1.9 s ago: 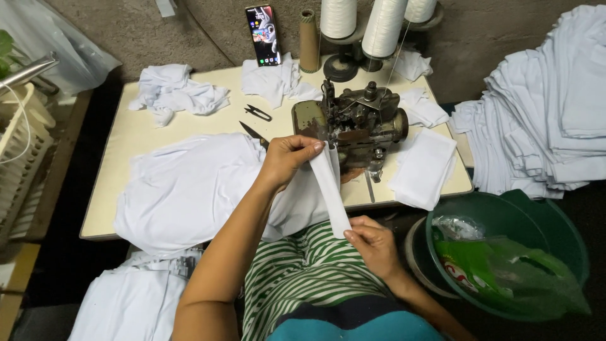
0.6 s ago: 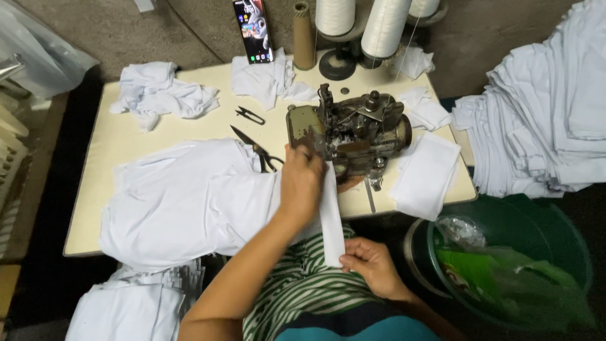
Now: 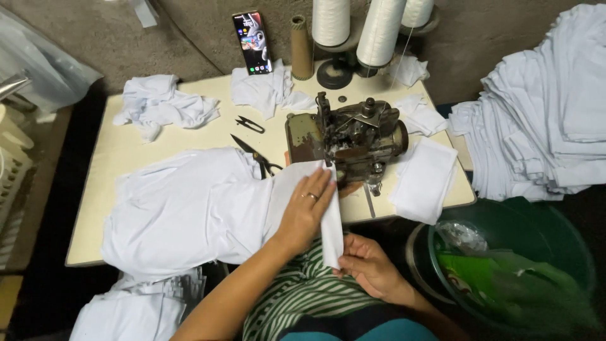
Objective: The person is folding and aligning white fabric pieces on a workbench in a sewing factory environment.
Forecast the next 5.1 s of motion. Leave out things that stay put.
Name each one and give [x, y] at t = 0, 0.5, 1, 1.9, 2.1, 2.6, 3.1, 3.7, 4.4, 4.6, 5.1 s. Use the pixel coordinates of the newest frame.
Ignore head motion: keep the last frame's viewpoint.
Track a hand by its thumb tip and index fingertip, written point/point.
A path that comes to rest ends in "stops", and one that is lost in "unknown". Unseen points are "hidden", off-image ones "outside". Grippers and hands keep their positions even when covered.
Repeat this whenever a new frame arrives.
white fabric cuff strip: [331, 218] [327, 203] [327, 191] [324, 164] [320, 156] [315, 147] [307, 139] hidden hidden hidden hidden
white fabric sleeve panel: [273, 204] [277, 201] [278, 190] [279, 180] [278, 175] [277, 173] [272, 177] [261, 200] [263, 222] [263, 220] [262, 242]
left hand: [326, 202]/[334, 181] [331, 202]/[332, 185] [333, 201]/[333, 185] [326, 198]/[335, 186] [327, 188]/[333, 180] [333, 188]/[333, 184] [327, 173]/[326, 169] [322, 188]/[320, 186] [232, 177]/[222, 184] [224, 181]/[224, 185] [282, 251]/[264, 232]
right hand: [339, 260]/[338, 253] [344, 187]/[332, 180] [345, 190]/[336, 188] [343, 187]/[335, 184] [341, 193]/[334, 192] [342, 191]/[334, 187] [344, 219]/[347, 200] [331, 218]/[330, 220] [294, 296]/[279, 276] [305, 291]/[286, 266] [276, 228]/[267, 231]

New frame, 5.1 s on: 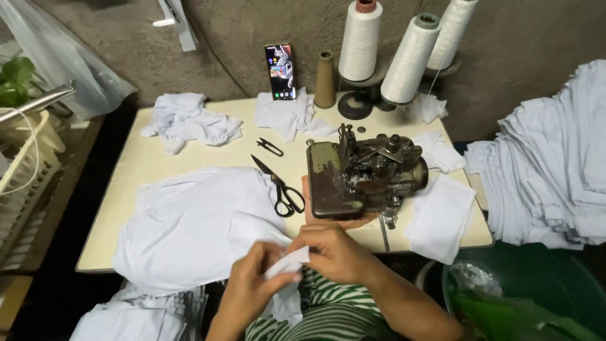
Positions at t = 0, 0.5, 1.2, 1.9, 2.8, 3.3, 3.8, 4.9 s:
white fabric sleeve panel: [279, 265] [241, 265] [282, 244] [295, 234] [306, 243] stops
white fabric cuff strip: [441, 218] [441, 218] [441, 218] [441, 218] [448, 214] [447, 222] [412, 246] [336, 250]
left hand: [300, 277]/[282, 256] [149, 230]/[146, 224] [336, 212]/[337, 204] [375, 241]/[369, 211] [407, 256]/[425, 233] [433, 242]/[427, 209] [375, 266]/[375, 256] [319, 210]/[321, 218]
right hand: [298, 254]/[288, 256] [318, 252]/[313, 245] [328, 260]/[320, 263] [412, 252]/[420, 243] [432, 243]/[434, 245] [481, 207]/[479, 195] [454, 210]/[451, 198] [354, 273]/[346, 267]

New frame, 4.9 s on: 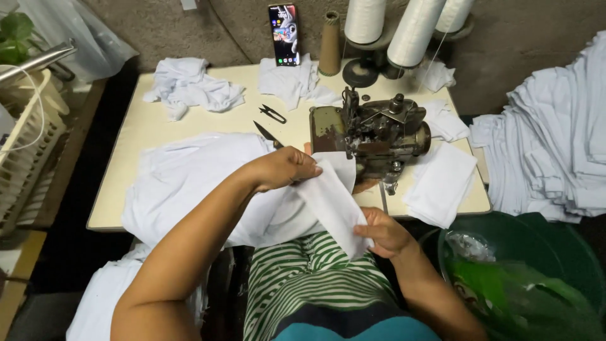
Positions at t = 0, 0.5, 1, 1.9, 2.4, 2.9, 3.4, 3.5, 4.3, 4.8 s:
white fabric sleeve panel: [287, 210] [287, 210] [287, 210] [291, 198] [281, 197] [294, 193] [297, 194] [298, 194] [301, 196] [290, 196]
white fabric cuff strip: [333, 207] [355, 212] [349, 197] [347, 208] [346, 212] [349, 208] [345, 202] [345, 202] stops
left hand: [318, 169]/[320, 178] [339, 165]/[337, 179] [325, 159]/[326, 154] [342, 162]/[335, 151] [347, 161]/[344, 159] [370, 190]/[356, 159] [342, 203]/[350, 212] [342, 202]/[340, 221] [354, 240]/[356, 247] [352, 192]/[359, 176]
right hand: [351, 231]/[343, 225] [366, 261]/[340, 229] [360, 232]/[366, 237] [353, 251]/[352, 259] [349, 255]/[350, 255] [350, 248]/[352, 250] [347, 246]/[347, 250] [347, 246]/[348, 249] [349, 210]/[342, 199] [351, 234]/[347, 214]

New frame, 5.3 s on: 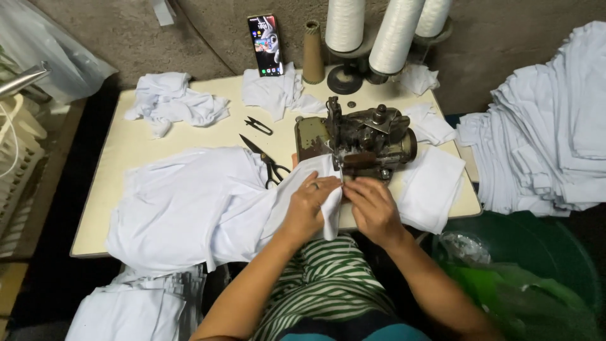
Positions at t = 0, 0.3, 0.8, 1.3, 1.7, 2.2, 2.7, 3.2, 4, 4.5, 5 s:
white fabric sleeve panel: [276, 204] [284, 196] [287, 187] [286, 181] [283, 176] [278, 174] [270, 180] [274, 213] [204, 92] [170, 81] [170, 81]
white fabric cuff strip: [332, 199] [338, 192] [334, 177] [331, 162] [327, 150] [315, 139] [314, 145] hidden hidden hidden hidden
left hand: [338, 197]/[342, 185] [344, 208]/[344, 193] [343, 206]/[343, 193] [341, 197]/[341, 192] [341, 187]/[339, 185] [337, 184]/[336, 179] [316, 144]/[298, 118] [353, 200]/[357, 189] [199, 127]/[146, 129] [264, 228]/[261, 227] [248, 220]/[250, 218]
right hand: [357, 197]/[342, 190] [352, 187]/[341, 180] [350, 185]/[341, 182] [351, 184]/[343, 183] [350, 189]/[342, 190] [349, 219]/[354, 191] [333, 231]/[331, 224] [323, 240]/[321, 223] [295, 239]/[291, 223] [290, 239]/[286, 231] [270, 227]/[267, 219]

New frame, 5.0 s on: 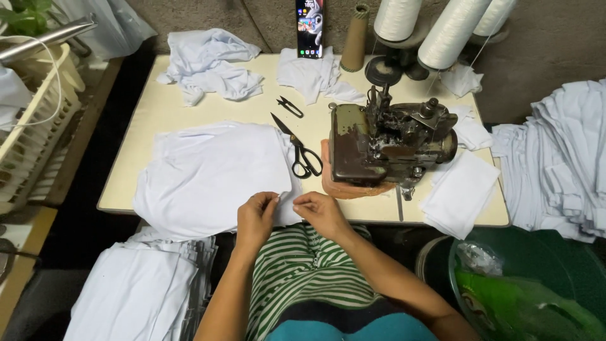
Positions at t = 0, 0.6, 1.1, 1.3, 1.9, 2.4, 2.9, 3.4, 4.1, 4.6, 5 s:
white fabric sleeve panel: [218, 180] [214, 178] [229, 174] [226, 182] [279, 215] [306, 190] [313, 191] [330, 195] stops
left hand: [276, 199]/[278, 198] [275, 205]/[278, 203] [207, 169]/[213, 165] [260, 190]/[258, 184] [257, 96]/[245, 90] [366, 164]/[360, 163] [389, 197]/[378, 163] [323, 205]/[319, 187] [348, 220]/[346, 200] [433, 207]/[429, 191] [437, 208]/[430, 195]
right hand: [295, 209]/[293, 201] [283, 202]/[283, 200] [293, 221]/[293, 214] [274, 207]/[281, 162] [318, 231]/[326, 231] [342, 224]/[336, 219] [356, 232]/[349, 227] [358, 240]/[353, 231] [441, 215]/[445, 213] [449, 212]/[449, 207] [443, 213]/[445, 210]

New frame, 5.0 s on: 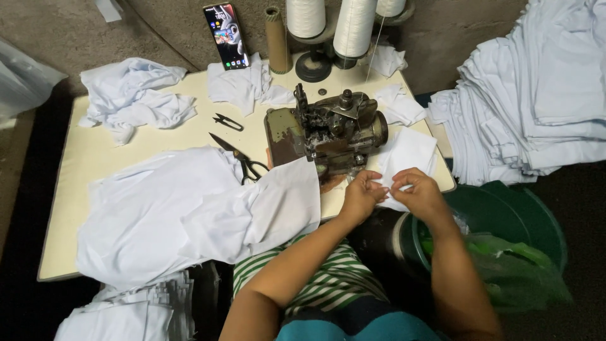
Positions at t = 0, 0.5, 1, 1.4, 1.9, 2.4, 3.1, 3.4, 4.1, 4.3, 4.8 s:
white fabric sleeve panel: [258, 208] [258, 208] [258, 208] [258, 208] [258, 208] [258, 208] [258, 208] [258, 208] [258, 208] [258, 208] [236, 223]
white fabric cuff strip: [408, 163] [408, 164] [409, 165] [486, 156] [343, 212] [297, 210] [318, 219] [302, 205] [314, 213] [312, 218] [310, 219]
left hand: [387, 189]/[379, 178] [385, 190]/[379, 179] [388, 188]/[379, 181] [382, 205]/[390, 189] [356, 196]/[350, 202] [279, 178]/[278, 186] [298, 183]/[291, 177] [273, 165]/[275, 159] [303, 160]/[301, 149] [297, 165]/[291, 159] [295, 162]/[294, 165]
right hand: [392, 193]/[393, 189] [400, 190]/[400, 188] [393, 195]/[392, 190] [515, 166]/[520, 179] [360, 218]/[370, 171] [319, 217]/[316, 213] [333, 269]/[325, 253] [328, 247]/[334, 248] [326, 254]/[332, 263] [324, 261]/[335, 269] [318, 259]/[317, 240]

